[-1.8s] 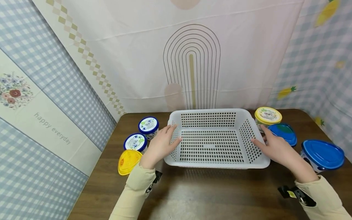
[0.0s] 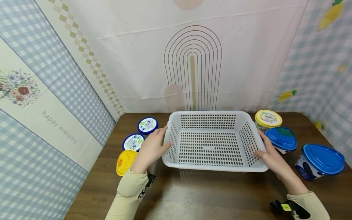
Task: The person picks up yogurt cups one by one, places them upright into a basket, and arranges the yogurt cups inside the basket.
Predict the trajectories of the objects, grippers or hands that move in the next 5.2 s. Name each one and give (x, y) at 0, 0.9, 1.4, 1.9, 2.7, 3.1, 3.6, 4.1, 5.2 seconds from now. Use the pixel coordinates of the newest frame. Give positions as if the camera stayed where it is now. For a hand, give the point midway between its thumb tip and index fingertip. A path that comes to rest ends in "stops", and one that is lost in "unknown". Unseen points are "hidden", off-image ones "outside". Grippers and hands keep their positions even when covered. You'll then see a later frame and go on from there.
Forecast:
yogurt cup with yellow triangular lid: (127, 163) (127, 163) (127, 163) (127, 163) (127, 163) (127, 163) (136, 162) stops
left hand: (171, 134) (152, 133) (143, 134) (136, 140) (130, 152) (129, 156) (129, 158) stops

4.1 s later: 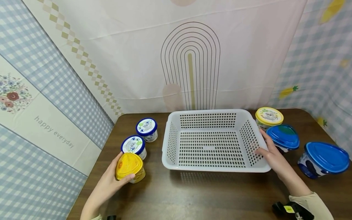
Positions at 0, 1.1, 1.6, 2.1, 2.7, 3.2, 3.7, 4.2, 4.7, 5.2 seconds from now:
yogurt cup with yellow triangular lid: (131, 168) (131, 167) (127, 162) (122, 156) (110, 149) (114, 141) (123, 132) (141, 124) (158, 116) (176, 106)
left hand: (130, 162) (130, 162) (126, 157) (120, 152) (107, 143) (111, 136) (121, 127) (139, 118) (158, 110) (177, 100)

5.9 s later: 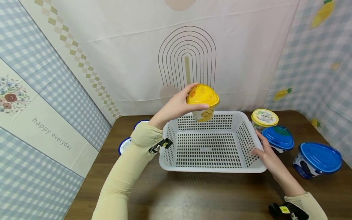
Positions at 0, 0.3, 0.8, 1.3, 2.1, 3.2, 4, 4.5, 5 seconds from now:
yogurt cup with yellow triangular lid: (203, 101) (215, 104) (227, 112) (229, 117) (231, 123) stops
left hand: (204, 94) (217, 97) (229, 104) (231, 110) (234, 116) (234, 118) (234, 120) unknown

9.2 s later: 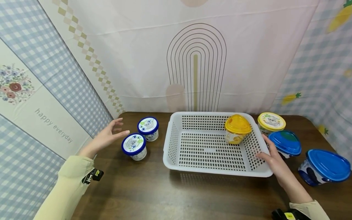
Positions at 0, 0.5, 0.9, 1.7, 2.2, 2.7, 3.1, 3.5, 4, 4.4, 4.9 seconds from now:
white yogurt cup with blue-rimmed round lid: (134, 147) (134, 147) (134, 147) (135, 147) (135, 146) (134, 146) (134, 147) (128, 145) (115, 135) (111, 129) (118, 118)
left hand: (127, 124) (127, 135) (129, 139) (132, 143) (133, 144) (133, 145) (132, 145) (126, 143) (112, 134) (107, 128) (114, 117)

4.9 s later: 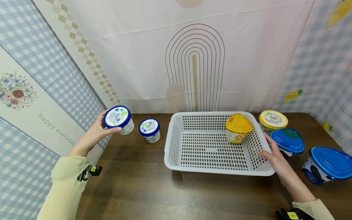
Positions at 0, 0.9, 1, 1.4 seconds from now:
white yogurt cup with blue-rimmed round lid: (119, 120) (143, 99) (146, 97) (157, 90)
left hand: (115, 119) (141, 98) (144, 96) (155, 89)

